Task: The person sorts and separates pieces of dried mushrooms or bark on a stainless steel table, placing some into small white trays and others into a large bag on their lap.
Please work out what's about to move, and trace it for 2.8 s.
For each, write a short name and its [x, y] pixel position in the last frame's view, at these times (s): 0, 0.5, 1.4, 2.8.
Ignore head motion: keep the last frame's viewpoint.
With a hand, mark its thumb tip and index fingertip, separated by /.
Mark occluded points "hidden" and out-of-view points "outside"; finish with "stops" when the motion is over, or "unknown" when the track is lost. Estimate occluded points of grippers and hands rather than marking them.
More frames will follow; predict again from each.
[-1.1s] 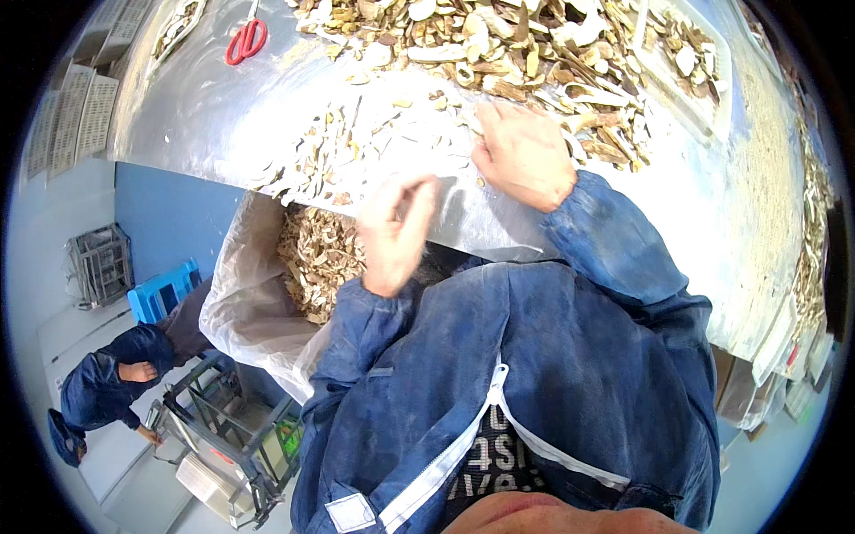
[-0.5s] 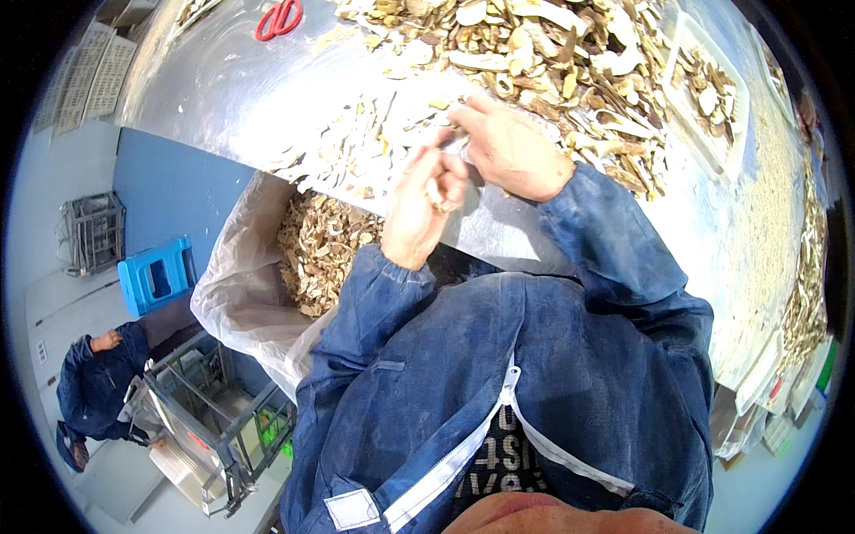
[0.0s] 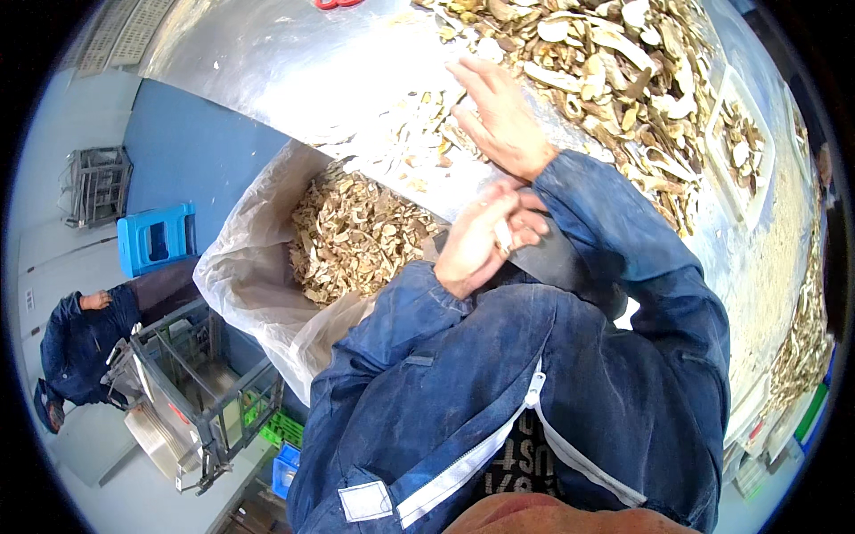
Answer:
small pale mushroom piece: [504, 236] [383, 276] hidden hidden
long white mushroom slice: hidden hidden [551, 131] [604, 128]
left hand: [512, 191]/[530, 184] [361, 239]/[373, 227] [469, 127]/[452, 109] [505, 77]/[520, 72]
right hand: [457, 111]/[453, 69] [311, 216]/[285, 193] [591, 116]/[576, 97] [617, 152]/[608, 144]

